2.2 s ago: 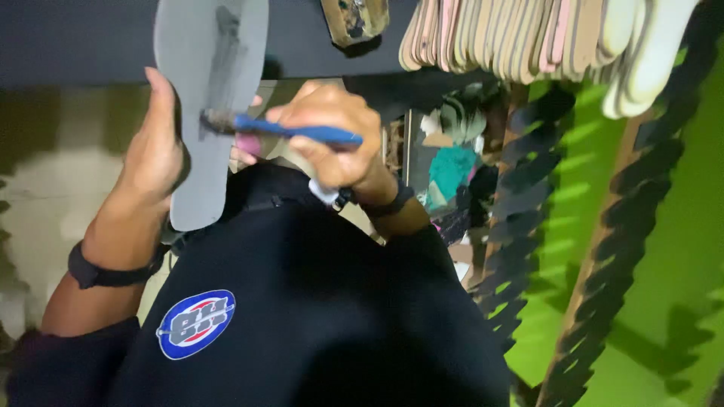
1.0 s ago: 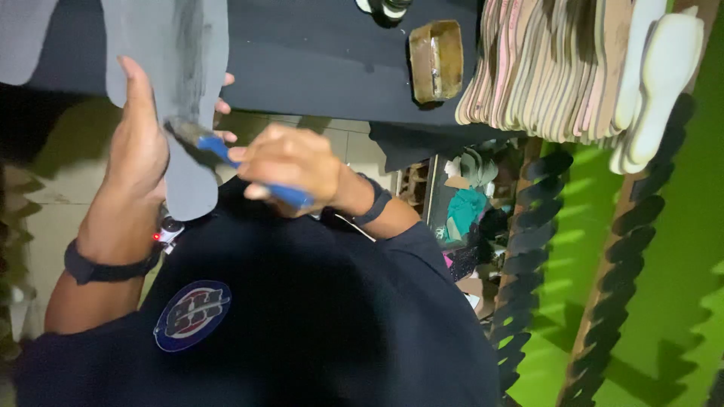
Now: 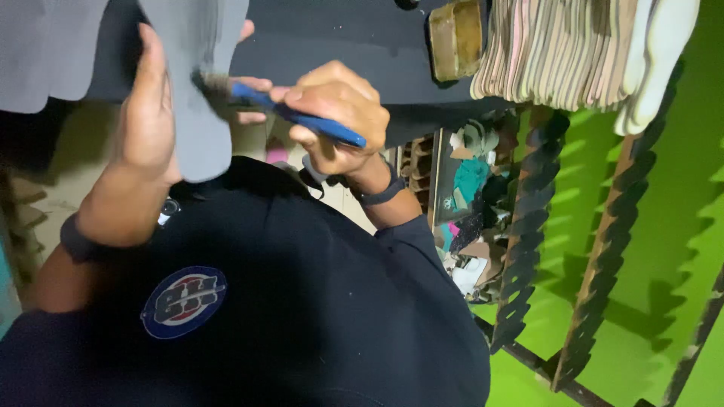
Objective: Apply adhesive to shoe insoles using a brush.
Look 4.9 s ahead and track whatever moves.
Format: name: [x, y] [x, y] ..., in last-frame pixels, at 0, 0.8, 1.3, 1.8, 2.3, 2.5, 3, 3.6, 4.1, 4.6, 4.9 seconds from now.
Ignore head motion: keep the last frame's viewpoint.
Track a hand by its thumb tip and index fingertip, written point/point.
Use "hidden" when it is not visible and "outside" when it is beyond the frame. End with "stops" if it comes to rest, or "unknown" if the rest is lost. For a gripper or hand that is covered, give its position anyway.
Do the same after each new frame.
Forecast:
blue-handled glue brush: [279, 109] [243, 149] [296, 119] [343, 127] [380, 125] [341, 167] [369, 144] [438, 105] [426, 104] [393, 101] [406, 72]
gray shoe insole: [198, 51] [191, 47] [249, 63] [285, 74] [307, 83] [300, 79] [316, 81] [326, 79] [320, 79] [304, 75] [276, 62]
left hand: [132, 35]/[225, 14] [133, 39]/[208, 16] [208, 46]/[267, 47] [247, 62]/[299, 82] [274, 68]/[313, 87] [270, 66]/[309, 73] [288, 69]/[325, 70] [312, 82]/[332, 99] [300, 96]/[325, 96] [284, 95]/[305, 101] [256, 85]/[281, 82]
right hand: [282, 135]/[286, 105] [243, 178]/[250, 155] [288, 152]/[300, 131] [334, 148]/[346, 133] [369, 144]/[378, 132] [337, 189]/[343, 174] [365, 167]/[375, 148] [424, 120]/[445, 101] [408, 116]/[431, 99] [382, 117]/[393, 96] [410, 87]/[419, 67]

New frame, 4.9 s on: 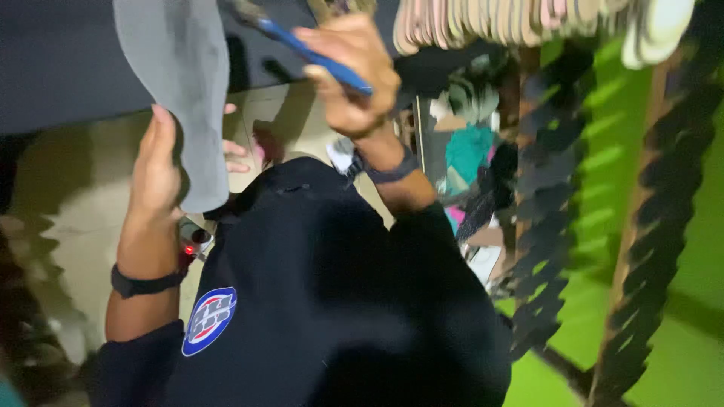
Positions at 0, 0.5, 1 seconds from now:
blue-handled glue brush: [300, 47] [342, 71] [321, 86]
gray shoe insole: [183, 74] [66, 121] [38, 105]
left hand: [155, 107]/[207, 92] [41, 157]/[90, 127] [25, 145]/[49, 115]
right hand: [312, 66]/[317, 37] [359, 73]/[359, 56] [338, 83]/[336, 66]

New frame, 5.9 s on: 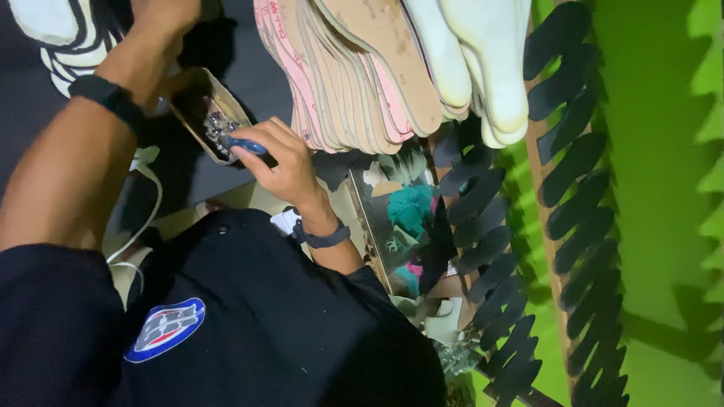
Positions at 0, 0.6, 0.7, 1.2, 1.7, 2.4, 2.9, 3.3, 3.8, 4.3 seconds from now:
blue-handled glue brush: [240, 144] [254, 143] [273, 139] [281, 114] [270, 123] [270, 126] [297, 129] [345, 122] [340, 106] [306, 183]
gray shoe insole: hidden [107, 60] [82, 104] [46, 195] [67, 252] [91, 204] [58, 210] [83, 236] [50, 225] [35, 238]
left hand: outside [131, 125]/[113, 36] [123, 162]/[92, 77] [74, 252]/[68, 207] [84, 283]/[92, 246] [32, 276]/[94, 240] [45, 256]/[87, 211] [55, 271]/[112, 230] outside/[93, 211] outside/[65, 219]
right hand: [235, 149]/[236, 135] [253, 143]/[254, 131] [265, 135]/[267, 123] [279, 118]/[283, 104] [266, 132]/[268, 117] [264, 136]/[265, 123] [298, 127]/[298, 122] [330, 118]/[340, 114] [336, 104]/[337, 97] [321, 191]/[330, 172]

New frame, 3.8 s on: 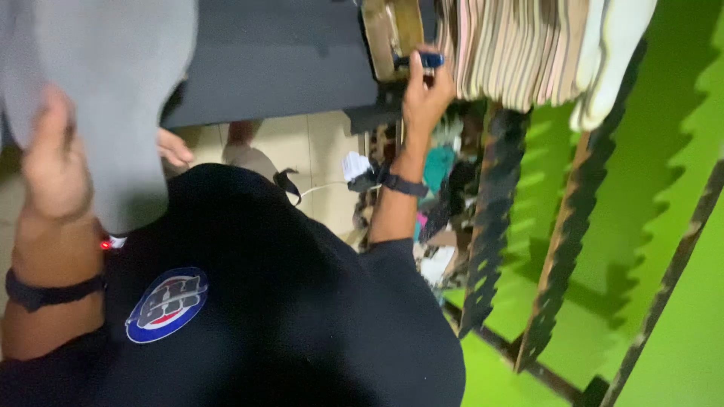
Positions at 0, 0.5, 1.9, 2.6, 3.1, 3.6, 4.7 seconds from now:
blue-handled glue brush: [420, 60] [411, 123] [180, 76] [193, 84] [196, 54] [256, 59] [383, 131]
gray shoe insole: [122, 85] [115, 94] [140, 81] [137, 74] [135, 76] [153, 81] [306, 101]
left hand: [54, 93]/[158, 85] [41, 89]/[141, 83] [82, 62]/[158, 79] [73, 56]/[149, 73] [70, 66]/[153, 86] [79, 59]/[162, 75] [290, 85]/[301, 72]
right hand: [417, 56]/[420, 50] [430, 134]/[439, 118] [174, 103]/[185, 79] [192, 116]/[197, 93] [194, 87]/[197, 64] [252, 94]/[264, 64] [372, 146]/[389, 136]

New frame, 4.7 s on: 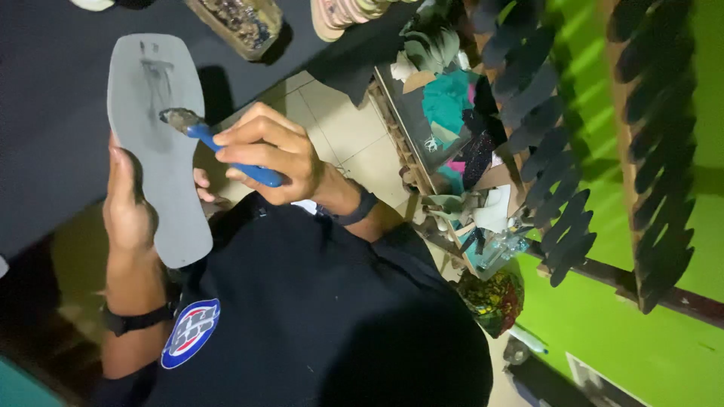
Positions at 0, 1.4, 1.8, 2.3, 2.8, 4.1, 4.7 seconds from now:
blue-handled glue brush: [222, 147] [80, 168] [102, 217] [84, 121] [72, 172] [78, 190] outside
gray shoe insole: [162, 145] [99, 199] [60, 197] [72, 174] [16, 180] [53, 164] [32, 190]
left hand: [112, 149]/[142, 115] [64, 224]/[84, 181] [27, 232]/[44, 188] [21, 210]/[60, 163] outside [5, 186]/[45, 139] [6, 219]/[31, 163]
right hand: [227, 168]/[224, 152] [95, 179]/[71, 170] [115, 226]/[97, 219] [98, 149]/[85, 128] [85, 189]/[67, 173] [84, 194]/[68, 184] [0, 195]/outside

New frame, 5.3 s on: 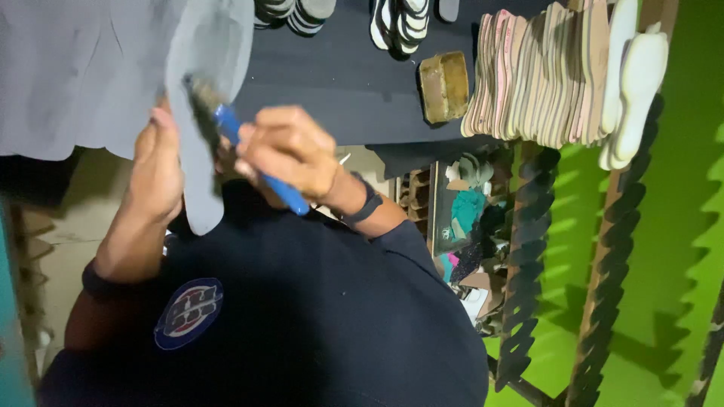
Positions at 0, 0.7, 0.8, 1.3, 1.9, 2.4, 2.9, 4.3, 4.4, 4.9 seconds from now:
blue-handled glue brush: [247, 145] [242, 164] [238, 190] [273, 139] [311, 140] [341, 132] [317, 177] [302, 179] [311, 183] [303, 163]
gray shoe insole: [201, 102] [188, 91] [181, 88] [233, 89] [253, 95] [274, 96] [251, 93] [222, 93] [225, 92] [219, 93]
left hand: [153, 109]/[198, 93] [143, 106]/[194, 75] [137, 100]/[190, 70] [189, 100]/[231, 87] [218, 99]/[267, 96] [240, 97]/[283, 91] [216, 93]/[259, 77] [178, 97]/[225, 77] [177, 95]/[225, 77] [169, 96]/[221, 81]
right hand: [236, 156]/[247, 145] [235, 182]/[240, 169] [232, 202]/[236, 189] [269, 150]/[276, 134] [308, 149]/[318, 138] [330, 141]/[341, 127] [308, 189]/[312, 175] [292, 191]/[301, 177] [303, 194]/[309, 178] [295, 175]/[305, 162]

